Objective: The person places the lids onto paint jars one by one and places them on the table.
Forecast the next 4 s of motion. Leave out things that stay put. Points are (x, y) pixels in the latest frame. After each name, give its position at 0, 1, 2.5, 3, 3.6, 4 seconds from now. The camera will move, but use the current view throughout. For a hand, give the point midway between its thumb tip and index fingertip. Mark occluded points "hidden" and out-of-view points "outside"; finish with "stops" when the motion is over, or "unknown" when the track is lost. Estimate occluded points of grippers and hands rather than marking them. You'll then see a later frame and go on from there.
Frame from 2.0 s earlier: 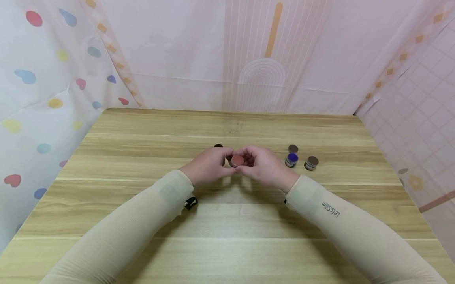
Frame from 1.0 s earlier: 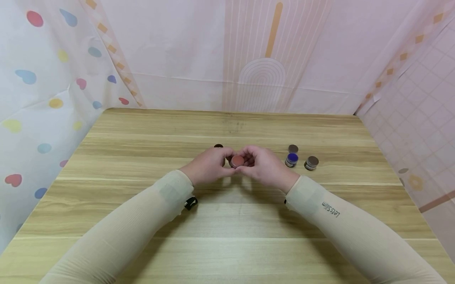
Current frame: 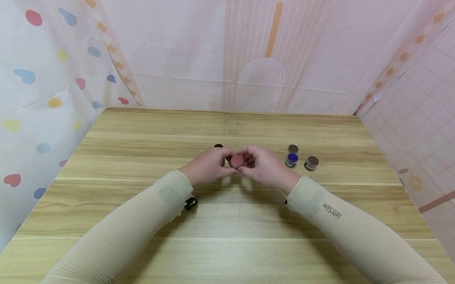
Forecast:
small paint jar with red lid: (237, 161) (237, 160) (239, 161) (239, 162) (240, 164) (250, 165)
right hand: (226, 164) (226, 163) (227, 164) (228, 167) (229, 168) (238, 170)

